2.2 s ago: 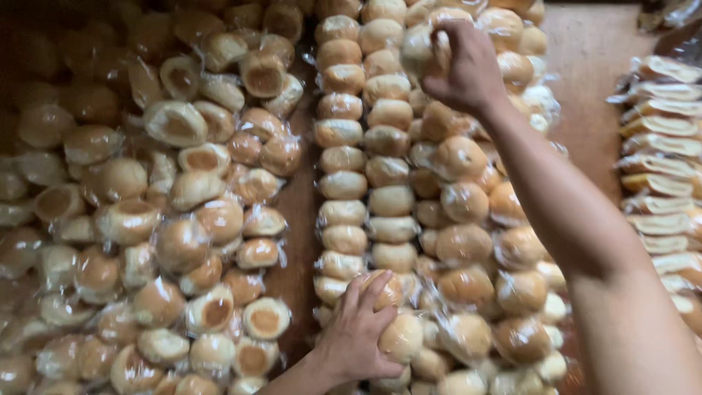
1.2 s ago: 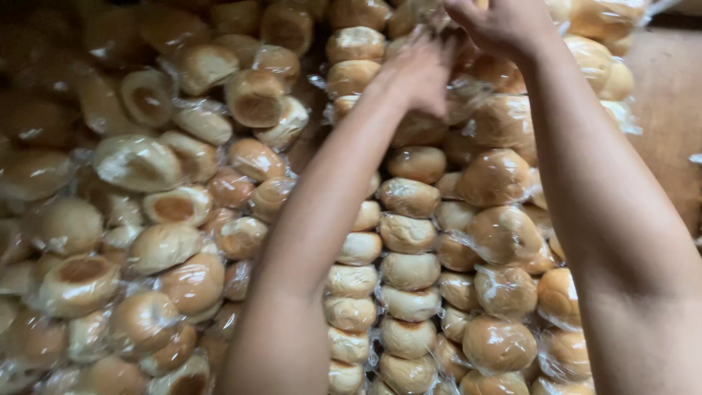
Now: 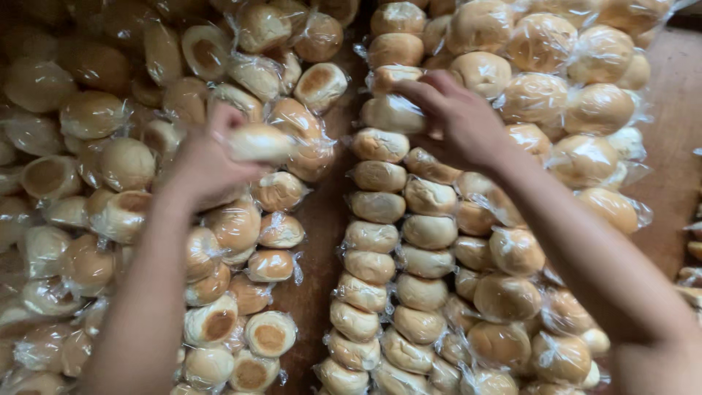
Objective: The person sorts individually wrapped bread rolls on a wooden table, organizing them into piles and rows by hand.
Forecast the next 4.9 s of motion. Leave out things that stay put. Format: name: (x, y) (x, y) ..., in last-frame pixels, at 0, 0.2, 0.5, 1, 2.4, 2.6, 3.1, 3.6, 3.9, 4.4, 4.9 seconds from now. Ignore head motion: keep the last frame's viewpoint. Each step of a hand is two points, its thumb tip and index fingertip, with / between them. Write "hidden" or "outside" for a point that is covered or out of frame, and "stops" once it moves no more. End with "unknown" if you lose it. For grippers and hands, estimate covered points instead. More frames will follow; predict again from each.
pale wrapped roll: (395, 113) (468, 128) (470, 122) (480, 121) (475, 166) (475, 166) (475, 166) (475, 166) hidden hidden hidden
light golden wrapped roll: (261, 144) (394, 211) (451, 199) (487, 178) (470, 224) (470, 224) (470, 224) (470, 224) (470, 224) (470, 224) hidden
golden wrapped roll: (280, 230) (280, 230) (280, 230) (280, 230) (280, 230) (280, 230) (307, 256) (453, 357) (451, 357) (458, 357) (458, 357)
round golden wrapped roll: (234, 225) (234, 225) (234, 225) (234, 225) (234, 225) (234, 225) (289, 207) (395, 381) outside outside outside
wrapped roll with browned base: (271, 264) (271, 264) (271, 264) (271, 264) (271, 264) (271, 264) (271, 264) (271, 264) (271, 264) (309, 274) outside
left hand: (266, 172)/(244, 122) (388, 227)/(396, 180) (453, 232)/(469, 185) (472, 216)/(477, 173) (455, 283)/(438, 266) (382, 266)/(373, 253) (291, 223)/(290, 183) outside/(384, 353) outside (316, 315)/(308, 279) outside
right hand: (414, 137)/(396, 87) (483, 168)/(461, 124) (484, 159)/(483, 119) (473, 137)/(472, 113) (482, 265)/(484, 248) (403, 289)/(404, 268) (317, 275)/(303, 239) (458, 384)/(454, 353) (461, 386)/(457, 364) outside outside

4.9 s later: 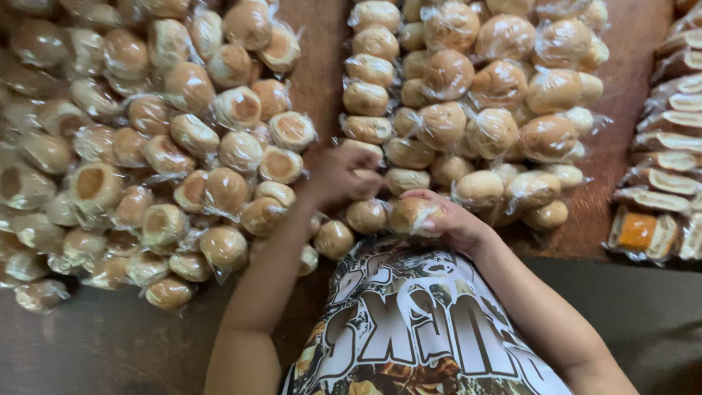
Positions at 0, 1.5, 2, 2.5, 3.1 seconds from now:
wrapped roll with browned base: (417, 216) (445, 154) (444, 154) (436, 143) (436, 143)
left hand: (378, 181)/(370, 155) (429, 187)/(447, 160) (455, 195)/(459, 163) (375, 208)/(348, 187) (283, 238)/(263, 229)
right hand: (426, 227)/(403, 193) (420, 227)/(440, 215) (423, 230)/(440, 214) (433, 243)/(440, 233) (345, 270)/(327, 249)

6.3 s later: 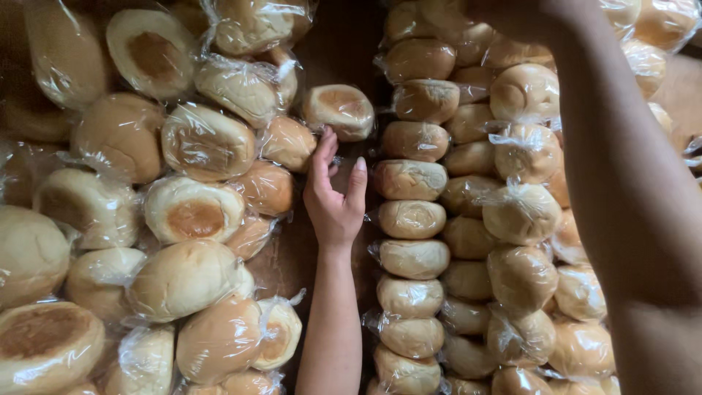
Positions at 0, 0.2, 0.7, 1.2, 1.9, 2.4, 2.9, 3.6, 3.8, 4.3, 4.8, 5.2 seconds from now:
golden wrapped roll: (450, 11) (454, 17) outside outside outside outside outside hidden hidden hidden hidden hidden
wrapped roll with browned base: (338, 111) (338, 111) (339, 108) (442, 79) (487, 49) (487, 49) (487, 49) (487, 49) (487, 49) hidden hidden hidden
golden wrapped roll: (287, 143) (287, 143) (287, 143) (287, 143) (287, 143) (417, 146) (494, 129) (473, 108) stops
golden brown wrapped roll: (263, 188) (263, 188) (263, 188) (263, 188) (263, 188) (344, 221) (359, 235) (483, 203) (501, 196) (488, 197) stops
pale wrapped roll: (274, 332) (274, 332) (274, 332) (274, 332) (274, 332) (274, 332) (274, 332) (274, 332) (274, 332) (268, 325) (523, 343) (485, 266)
round golden wrapped roll: (219, 338) (219, 338) (219, 338) (219, 338) (219, 338) (219, 338) (219, 338) (219, 338) (219, 338) (221, 321) (230, 325) (472, 343)
left hand: (359, 162)/(329, 133) (358, 165)/(330, 135) (321, 179)/(312, 175) (308, 178)/(301, 180) (305, 175)/(294, 175) (353, 207)/(317, 178) (367, 240)/(336, 194) (493, 255)/(448, 192) (461, 383)/(421, 312) (233, 343)/(237, 280) (269, 341)/(252, 280) (441, 357)/(483, 323)
right hand: (425, 60)/outside (455, 66)/(465, 3) (362, 141)/(339, 95) (440, 75)/(439, 38) (359, 170)/(336, 101) (402, 167)/(387, 114) (487, 160)/(501, 120) (480, 238)/(484, 181) (481, 220)/(482, 176) (273, 355)/(280, 295) (572, 371)/(508, 281) (492, 301)/(497, 262)

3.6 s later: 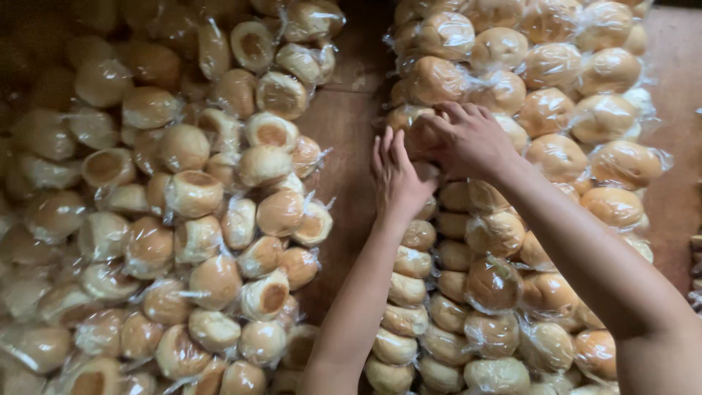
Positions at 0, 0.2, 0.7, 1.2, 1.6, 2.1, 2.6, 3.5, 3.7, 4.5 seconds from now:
golden brown wrapped roll: (415, 128) (428, 124) (429, 131) (429, 131) (429, 131) (429, 131) (429, 131) hidden hidden hidden
pale wrapped roll: (311, 223) (311, 223) (304, 226) (437, 206) (432, 177) (436, 178) (436, 178) (436, 178) (436, 178) hidden
round golden wrapped roll: (280, 212) (280, 212) (275, 210) (280, 214) (425, 227) (433, 222) stops
golden wrapped roll: (297, 267) (297, 267) (297, 267) (297, 267) (297, 267) (297, 267) (330, 274) (430, 253) stops
golden wrapped roll: hidden hidden hidden hidden (273, 238) (274, 237) (269, 242) (422, 304) stops
light golden wrapped roll: hidden hidden hidden hidden hidden hidden (272, 294) (327, 271) (325, 263) (427, 377)
left hand: (440, 171)/(398, 127) (407, 240)/(380, 197) (283, 229)/(283, 188) (303, 231)/(292, 191) (413, 246)/(428, 210) (296, 235)/(286, 208) (283, 258)/(269, 224) (351, 302)/(330, 267) (333, 299)/(316, 262) outside/(248, 370)
right hand: (429, 159)/(425, 120) (428, 147)/(418, 115) (308, 246)/(311, 209) (452, 209)/(433, 175) (440, 201)/(436, 171) (341, 282)/(317, 258) (339, 306)/(340, 269) (423, 346)/(421, 330) (365, 385)/(349, 362) outside/(424, 377)

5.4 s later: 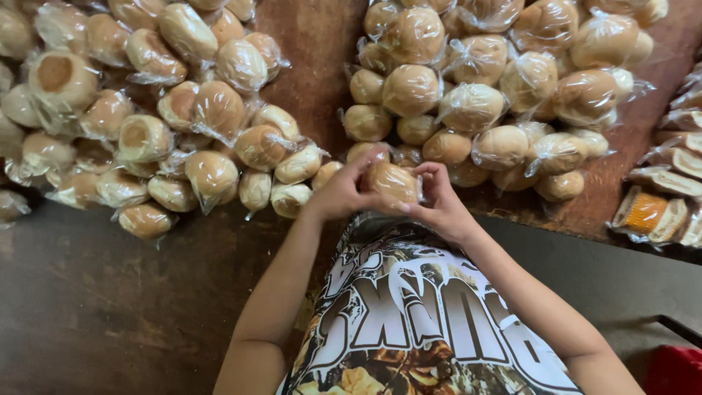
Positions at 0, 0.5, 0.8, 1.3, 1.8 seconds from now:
golden wrapped roll: (389, 187) (405, 143) (407, 144) (414, 143) (421, 124)
left hand: (385, 204)/(385, 155) (414, 161)/(395, 116) (418, 163)/(390, 123) (425, 165)/(393, 119) (405, 150)/(374, 112)
right hand: (402, 209)/(412, 172) (403, 210)/(403, 184) (404, 205)/(403, 179) (408, 203)/(405, 181) (405, 203)/(397, 185)

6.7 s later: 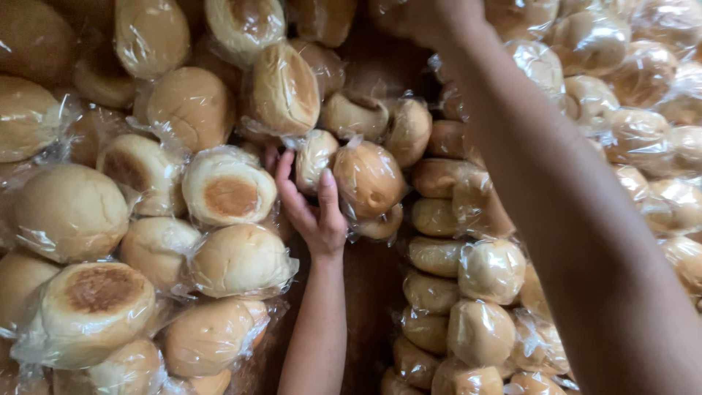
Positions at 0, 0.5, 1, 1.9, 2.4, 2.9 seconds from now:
small pale wrapped roll: (315, 160) (320, 159) (320, 166) (336, 165) (346, 178) (349, 167)
wrapped roll with browned base: (354, 115) (354, 115) (347, 111) (412, 34) hidden hidden
light golden wrapped roll: (408, 132) (408, 132) (408, 132) (408, 132) (411, 59) (398, 55)
left hand: (326, 175)/(290, 152) (333, 170)/(300, 150) (338, 169)/(296, 152) (353, 172)/(307, 146) (347, 177)/(331, 154) (372, 176)/(325, 138)

